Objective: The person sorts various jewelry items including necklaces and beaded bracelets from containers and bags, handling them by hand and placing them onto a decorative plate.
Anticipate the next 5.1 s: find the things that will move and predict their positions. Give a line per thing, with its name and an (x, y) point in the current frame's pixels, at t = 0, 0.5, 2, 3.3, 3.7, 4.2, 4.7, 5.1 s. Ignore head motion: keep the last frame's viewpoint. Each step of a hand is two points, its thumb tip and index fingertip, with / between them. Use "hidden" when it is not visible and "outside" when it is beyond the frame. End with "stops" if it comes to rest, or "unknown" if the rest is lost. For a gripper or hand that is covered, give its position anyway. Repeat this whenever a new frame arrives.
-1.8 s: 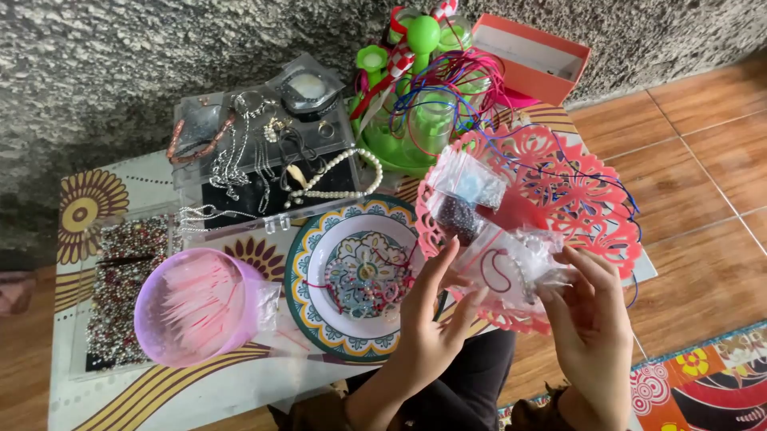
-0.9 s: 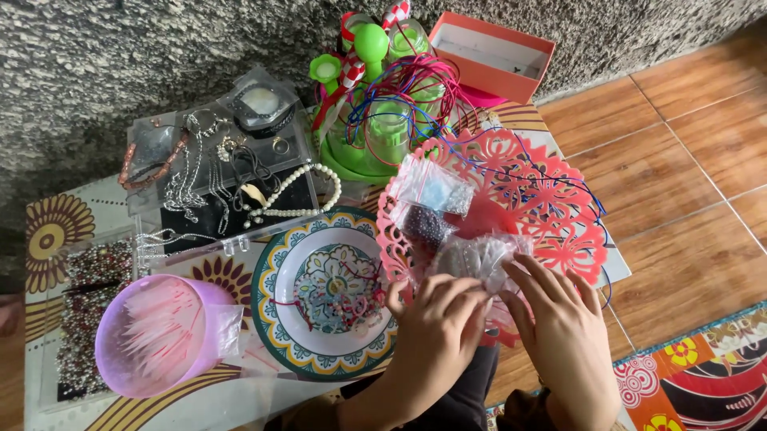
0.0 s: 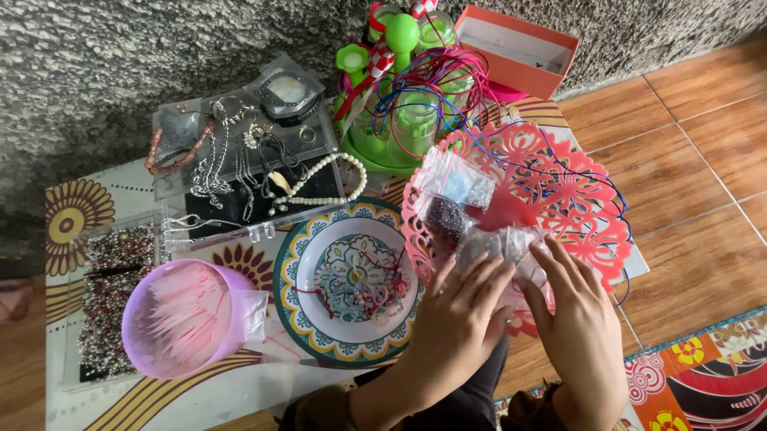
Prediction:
clear zip bag with dark red cord bracelet: (520, 260) (540, 273) stops
small clear zip bag with red seal: hidden hidden (259, 397) (362, 422) (348, 429) (325, 426) outside (318, 419)
left hand: (509, 307)/(510, 263) (370, 335)/(355, 295) (279, 416)/(241, 373) (354, 392)/(347, 400) (349, 389)/(339, 399) (329, 394)/(321, 402) (320, 364)/(313, 371) (328, 365)/(323, 364)
right hand: (525, 288)/(535, 248) (421, 317)/(418, 283) (286, 363)/(278, 358) (366, 391)/(369, 402) (358, 383)/(356, 402) (332, 390)/(336, 409) (341, 373)/(337, 382) (350, 370)/(336, 380)

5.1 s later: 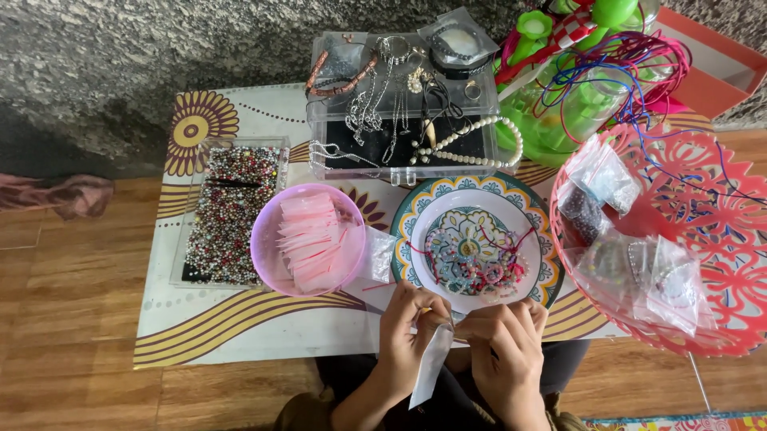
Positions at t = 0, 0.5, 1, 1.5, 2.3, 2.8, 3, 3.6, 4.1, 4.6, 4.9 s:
small clear zip bag with red seal: (433, 363) (425, 375) (460, 402) (462, 389) (459, 320) (452, 307) (454, 293) (451, 318) (430, 331) (423, 349) (422, 347)
light blue beaded band: hidden hidden hidden hidden hidden hidden hidden hidden (454, 264) (458, 257) (494, 234)
left hand: (443, 316)/(445, 313) (449, 324)/(442, 325) (454, 375)/(445, 379) (439, 371)/(435, 371) (395, 351)/(451, 294) (419, 308)/(410, 275) (450, 329)/(439, 299) (463, 328)/(456, 288) (459, 337)/(435, 319) (432, 351)/(419, 336) (448, 365)/(417, 327)
right hand: (471, 326)/(461, 331) (441, 340)/(448, 334) (446, 381)/(456, 384) (477, 381)/(479, 387) (496, 329)/(516, 318) (490, 316)/(507, 290) (507, 316)/(512, 293) (474, 340)/(475, 311) (510, 289)/(514, 256) (454, 266)/(471, 250) (486, 244)/(493, 227)

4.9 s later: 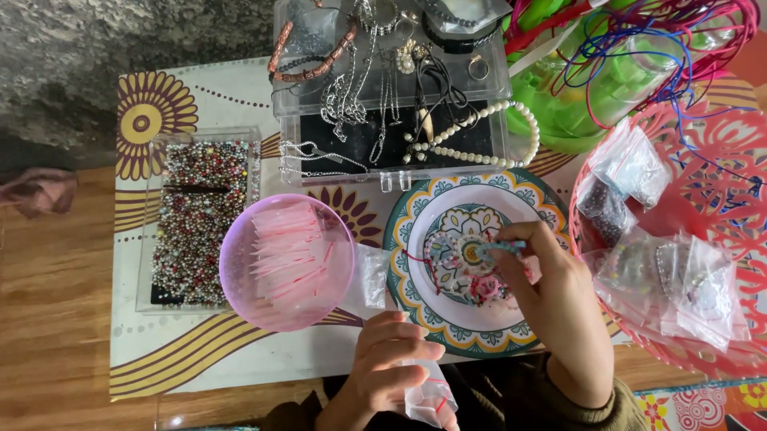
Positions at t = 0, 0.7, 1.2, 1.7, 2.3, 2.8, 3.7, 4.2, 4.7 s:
small clear zip bag with red seal: (428, 393) (433, 393) (454, 397) outside outside outside (499, 401) (472, 349) (474, 344)
thin white beaded bracelet: hidden hidden (496, 281) (506, 368) (513, 366) (504, 362) (524, 318) (545, 321) (544, 335)
light blue beaded band: (507, 247) (451, 225) (451, 225) hidden hidden hidden hidden hidden hidden
left hand: (459, 410)/(422, 372) (465, 409)/(427, 369) outside/(459, 358) outside/(456, 398) (428, 430)/(472, 397) (394, 410)/(445, 386) outside/(506, 370) (508, 364)/(473, 328) (508, 354)/(470, 322)
right hand: (497, 260)/(505, 239) (475, 269)/(477, 258) (524, 288)/(522, 277) (542, 348)/(535, 318) (555, 351)/(543, 330) (562, 343)/(558, 323) (559, 325)/(567, 313) (588, 337)/(598, 323) (584, 351)/(598, 340)

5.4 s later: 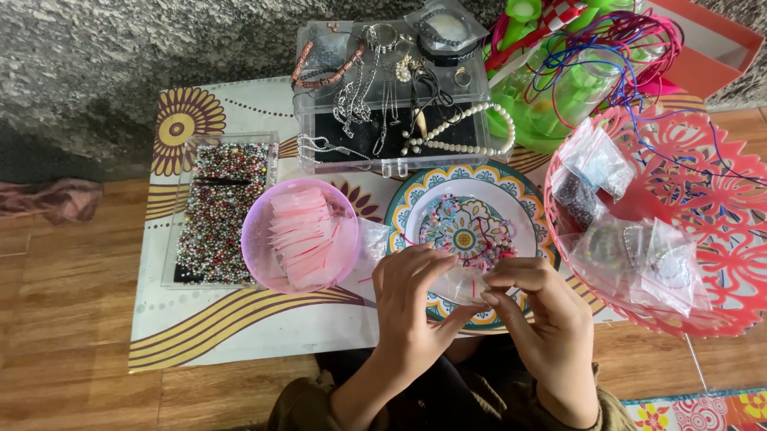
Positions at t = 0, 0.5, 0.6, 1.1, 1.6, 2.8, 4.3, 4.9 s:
small clear zip bag with red seal: (457, 285) (444, 297) (435, 298) (429, 291) (435, 290) (470, 348) (399, 294) (407, 300)
thin white beaded bracelet: (475, 285) (444, 299) (443, 312) (440, 308) (440, 303) hidden (404, 302) hidden
left hand: (485, 297)/(451, 258) (463, 329)/(445, 261) (418, 310)/(437, 255) (397, 290)/(448, 246) (438, 302)/(422, 278) (451, 337)/(461, 323) (381, 299)/(431, 263) (394, 308)/(436, 289)
right hand: (487, 301)/(491, 286) (515, 287)/(516, 272) (514, 284)/(514, 269) (456, 317)/(450, 309) (449, 317)/(453, 293) (455, 338)/(473, 335) (499, 247)/(499, 228) (462, 320)/(459, 294)

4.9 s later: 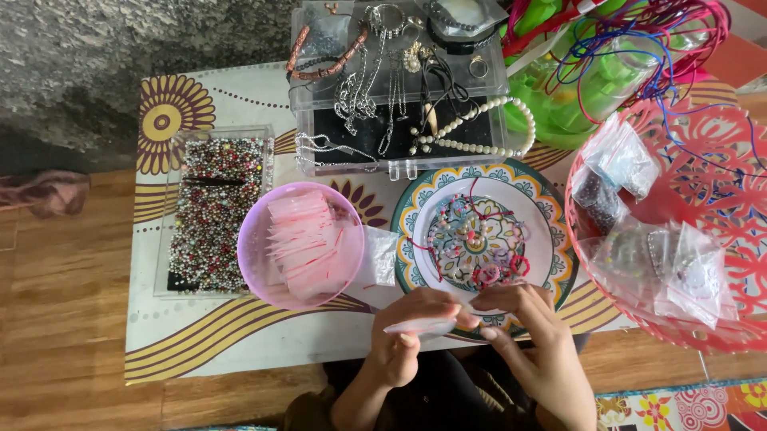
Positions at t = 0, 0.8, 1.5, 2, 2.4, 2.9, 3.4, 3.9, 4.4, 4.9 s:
small clear zip bag with red seal: (425, 321) (479, 343) (482, 351) (479, 355) (480, 354) (483, 353) (477, 360) (467, 350) (493, 355) (614, 343)
left hand: (413, 332)/(457, 307) (476, 354)/(463, 347) (486, 362)/(476, 353) (483, 365)/(477, 357) (485, 367)/(478, 359) (483, 365)/(473, 359) (476, 363)/(475, 360) (465, 352)/(461, 351) (488, 361)/(485, 360) (602, 350)/(615, 344)
right hand: (482, 334)/(478, 305) (514, 354)/(517, 346) (499, 359)/(504, 351) (493, 368)/(498, 358) (489, 365)/(493, 361) (492, 362)/(497, 359) (485, 368)/(492, 371) (485, 364)/(497, 365) (512, 365)/(519, 363) (609, 352)/(608, 332)

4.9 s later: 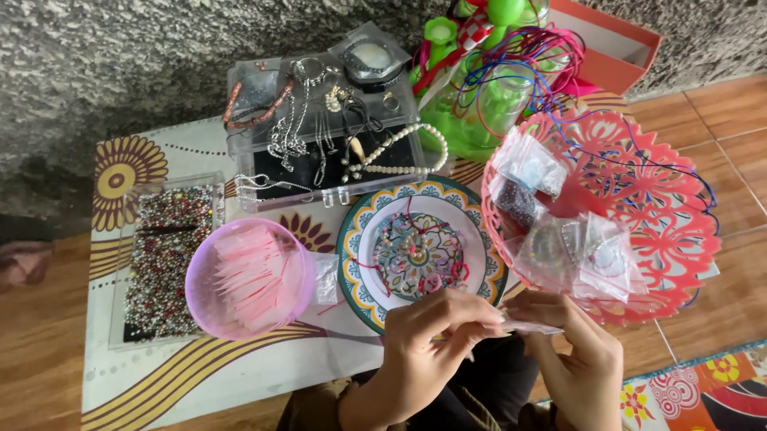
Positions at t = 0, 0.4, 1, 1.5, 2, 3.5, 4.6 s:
small clear zip bag with red seal: (523, 323) (590, 271) (593, 254) (593, 252) (589, 264) stops
empty clear zip bag with red seal: hidden hidden hidden hidden hidden (423, 344) (382, 362)
left hand: (492, 324)/(494, 314) (578, 307)/(595, 297) (582, 269)/(590, 248) (583, 278)/(580, 243) (475, 309)/(486, 265) (338, 394)/(386, 317) (399, 413)/(368, 303)
right hand: (520, 332)/(515, 313) (592, 310)/(600, 275) (613, 288)/(628, 241) (601, 286)/(616, 240) (510, 304)/(512, 254) (471, 347)/(437, 327) (422, 350)/(428, 353)

